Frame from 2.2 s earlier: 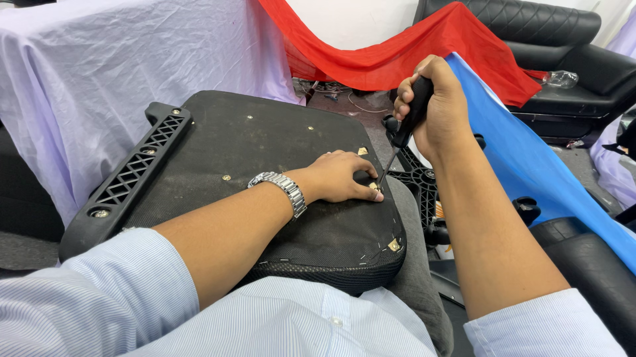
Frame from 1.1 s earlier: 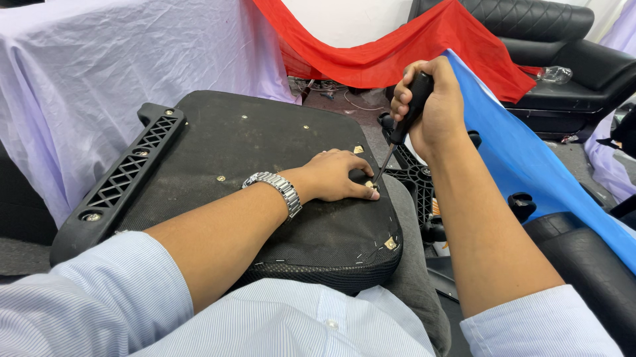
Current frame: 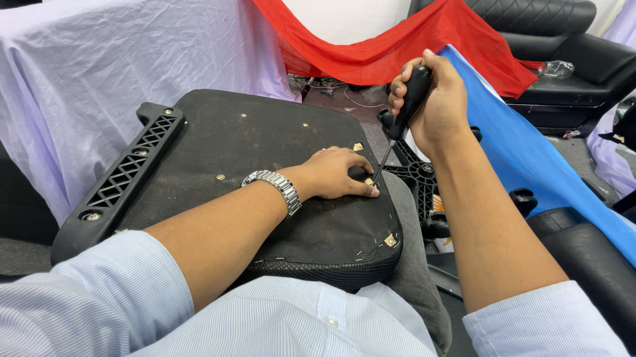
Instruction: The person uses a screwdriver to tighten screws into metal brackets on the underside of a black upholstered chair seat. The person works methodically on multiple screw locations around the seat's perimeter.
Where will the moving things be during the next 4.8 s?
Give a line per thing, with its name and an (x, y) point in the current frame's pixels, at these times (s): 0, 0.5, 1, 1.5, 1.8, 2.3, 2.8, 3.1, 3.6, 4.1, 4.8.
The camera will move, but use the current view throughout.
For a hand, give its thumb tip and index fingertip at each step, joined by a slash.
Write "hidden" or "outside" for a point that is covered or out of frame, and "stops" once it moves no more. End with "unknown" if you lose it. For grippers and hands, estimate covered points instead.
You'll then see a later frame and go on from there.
left hand: (376, 197)/(367, 175) (376, 197)/(368, 176) (373, 191)/(368, 184) (377, 190)/(370, 183) (377, 190)/(368, 185) (377, 193)/(367, 186) (374, 187)/(372, 183) (369, 190)/(363, 182) (372, 187)/(360, 163) stops
right hand: (429, 54)/(411, 77) (419, 59)/(412, 70) (430, 59)/(423, 74) (422, 60)/(417, 79) (418, 63)/(415, 82) (413, 63)/(411, 82) (415, 61)/(405, 78) (418, 60)/(413, 71) (424, 60)/(407, 73) (422, 59)/(408, 71) (420, 60)/(421, 69)

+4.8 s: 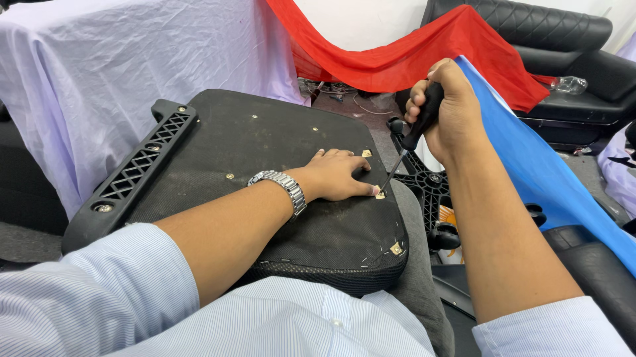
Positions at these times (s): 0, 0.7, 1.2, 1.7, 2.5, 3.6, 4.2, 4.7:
left hand: (378, 194)/(365, 171) (378, 194)/(365, 171) (379, 193)/(365, 170) (377, 193)/(366, 169) (362, 191)/(347, 166) (311, 162)/(320, 159) (343, 156)/(348, 155) (342, 157)/(347, 158)
right hand: (432, 69)/(432, 78) (423, 67)/(421, 81) (429, 67)/(411, 81) (423, 66)/(419, 75) (425, 66)/(418, 77) (430, 69)/(425, 78) (436, 64)/(414, 80) (441, 68)/(434, 78)

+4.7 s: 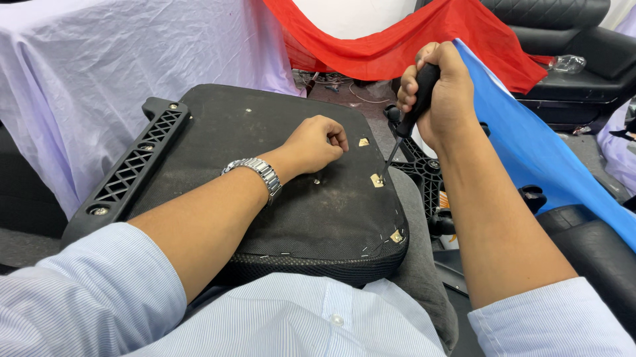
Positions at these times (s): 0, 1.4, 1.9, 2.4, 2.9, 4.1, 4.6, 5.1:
left hand: (336, 149)/(342, 150) (339, 154)/(346, 157) (342, 151)/(356, 159) (337, 157)/(353, 159) (339, 152)/(348, 153) (341, 155)/(348, 157) stops
right hand: (429, 52)/(424, 63) (442, 46)/(425, 67) (451, 44)/(431, 67) (427, 40)/(421, 55) (425, 45)/(412, 63) (418, 49)/(412, 59) (423, 46)/(402, 68) (421, 48)/(417, 59)

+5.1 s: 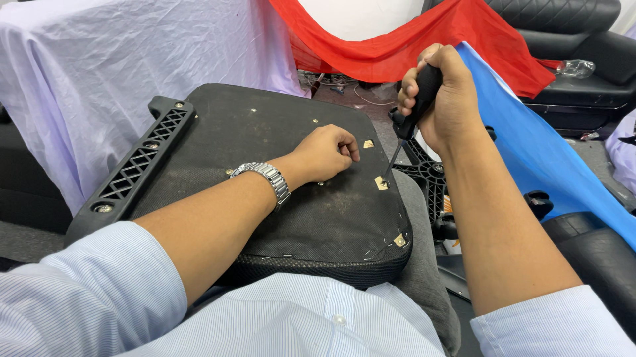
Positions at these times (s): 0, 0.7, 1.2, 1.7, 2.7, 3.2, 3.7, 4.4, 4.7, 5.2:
right hand: (431, 53)/(426, 63) (426, 55)/(419, 69) (429, 53)/(405, 70) (427, 56)/(419, 65) (439, 54)/(420, 70) (436, 53)/(419, 78) (430, 53)/(423, 64) (442, 48)/(420, 73) (430, 54)/(419, 69) (438, 53)/(410, 72)

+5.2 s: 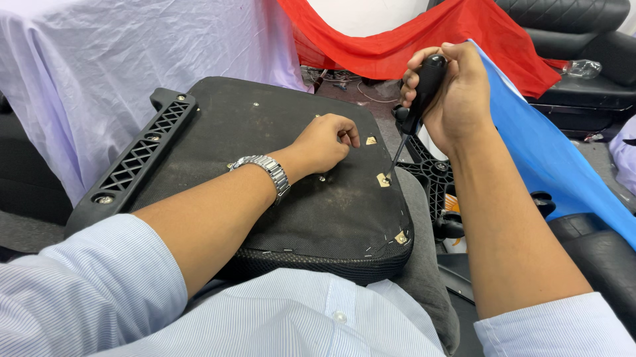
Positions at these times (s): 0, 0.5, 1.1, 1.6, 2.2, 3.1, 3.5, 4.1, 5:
black-handled screwdriver: (417, 109) (423, 111) (425, 110) (430, 110) (428, 110) (425, 115) (429, 116) (421, 112) (426, 111)
right hand: (447, 47)/(417, 66) (454, 51)/(428, 71) (451, 49)/(436, 62) (460, 46)/(445, 72) (460, 43)/(438, 71) (446, 52)/(440, 71) (456, 54)/(444, 71) (446, 50)/(429, 72) (460, 48)/(436, 73)

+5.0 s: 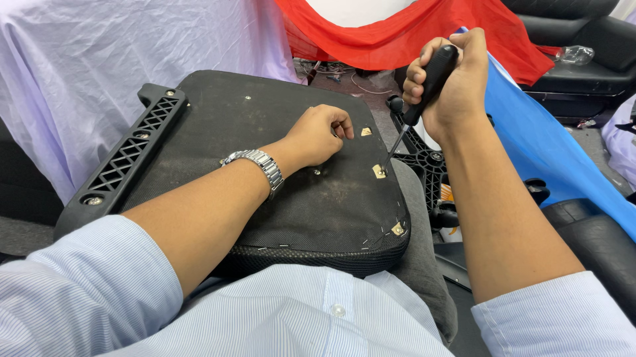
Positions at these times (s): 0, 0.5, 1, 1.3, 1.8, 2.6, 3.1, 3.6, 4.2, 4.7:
black-handled screwdriver: (421, 101) (417, 101) (406, 96) (411, 101) (415, 99) (414, 103) (415, 101) (417, 103) (415, 105) (411, 102)
right hand: (455, 36)/(431, 61) (436, 34)/(427, 51) (431, 30)/(406, 51) (428, 38)/(420, 47) (445, 37)/(424, 54) (438, 40)/(423, 51) (446, 40)/(420, 57) (439, 40)/(426, 49) (436, 45)/(427, 48) (434, 37)/(415, 61)

